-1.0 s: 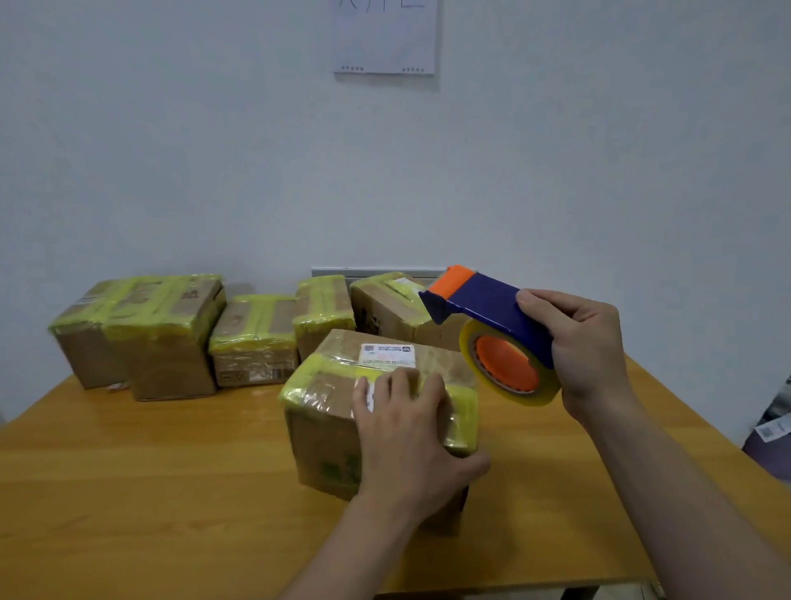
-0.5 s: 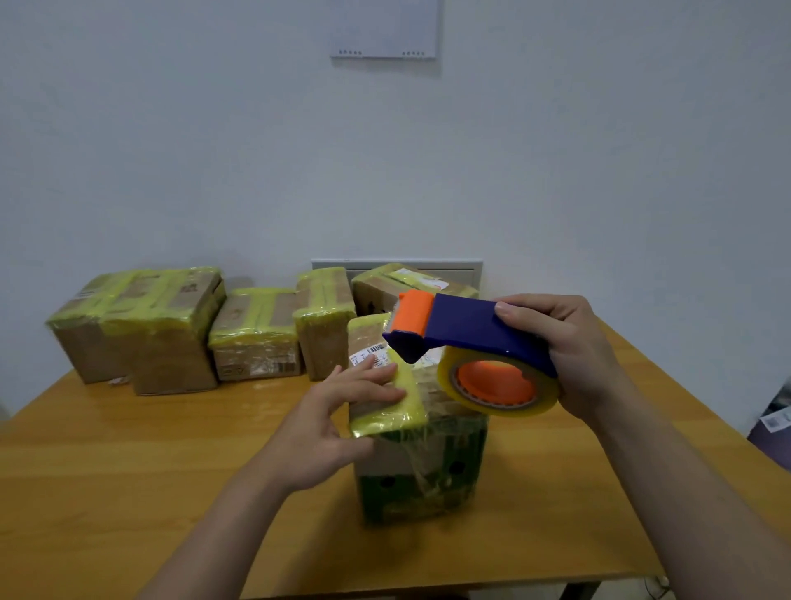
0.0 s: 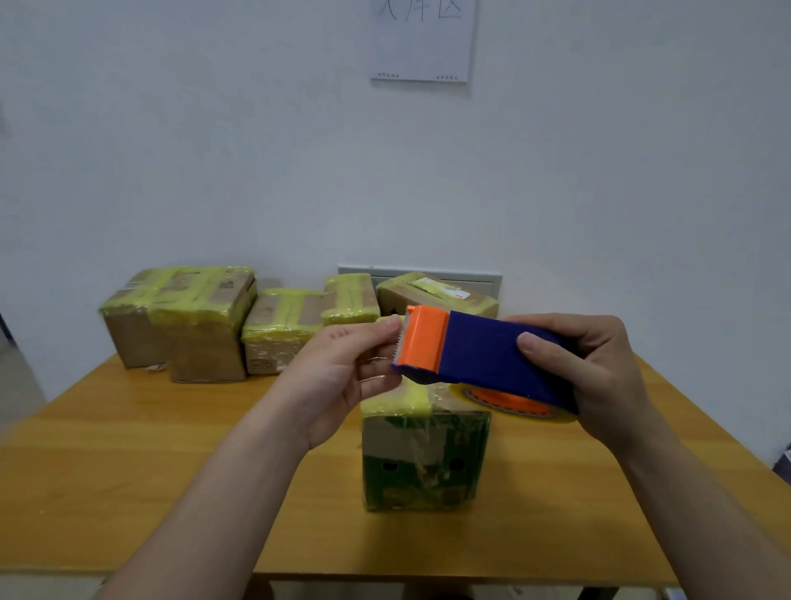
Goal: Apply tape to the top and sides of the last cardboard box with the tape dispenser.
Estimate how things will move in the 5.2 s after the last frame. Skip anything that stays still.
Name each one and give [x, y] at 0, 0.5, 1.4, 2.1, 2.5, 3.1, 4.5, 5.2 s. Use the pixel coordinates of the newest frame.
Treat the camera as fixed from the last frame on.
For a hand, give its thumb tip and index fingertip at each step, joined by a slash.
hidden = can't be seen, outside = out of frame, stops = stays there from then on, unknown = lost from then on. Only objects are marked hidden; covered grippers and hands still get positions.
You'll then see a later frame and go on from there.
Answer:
blue and orange tape dispenser: [492, 360] [499, 396] [481, 393] [476, 396] [489, 404] [551, 415] [570, 419] [603, 440]
cardboard box with green print: [424, 439] [424, 439] [424, 439] [424, 439] [424, 419] [432, 425] [447, 426] [439, 431]
left hand: [402, 322]/[416, 338] [394, 375]/[399, 381] [378, 390]/[373, 392] [336, 396]/[318, 380] [416, 353]/[416, 333] [416, 361]/[416, 338] [465, 368]/[456, 346] [463, 373]/[454, 353]
right hand: [526, 337]/[503, 315] [529, 360]/[498, 345] [466, 371]/[465, 357] [467, 376]/[462, 365] [482, 382]/[471, 370] [555, 390]/[542, 387] [564, 394]/[560, 391] [581, 408]/[588, 412]

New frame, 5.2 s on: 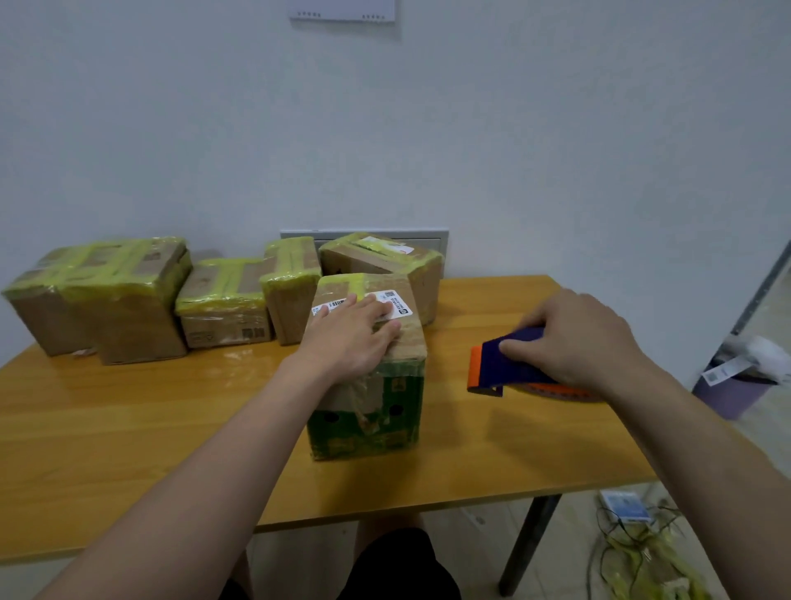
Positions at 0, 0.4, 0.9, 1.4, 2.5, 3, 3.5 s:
blue and orange tape dispenser: [525, 366] [466, 363] [447, 375] [472, 386] stops
cardboard box with green print: [367, 372] [369, 370] [357, 361] [352, 358] [420, 264] [525, 240] [459, 266]
brown taped box with white label: [386, 268] [386, 268] [386, 268] [386, 268] [386, 268] [386, 281] [364, 285]
left hand: [399, 320]/[392, 303] [434, 338]/[393, 297] [381, 320]/[383, 291] [351, 359]/[357, 337] [334, 278]/[356, 249] [436, 274]/[419, 251] [372, 284]/[366, 266]
right hand: [505, 339]/[513, 343] [457, 350]/[463, 342] [441, 374]/[455, 368] [378, 345]/[373, 333] [464, 289]/[466, 284] [585, 234]/[576, 224] [492, 240]/[499, 233]

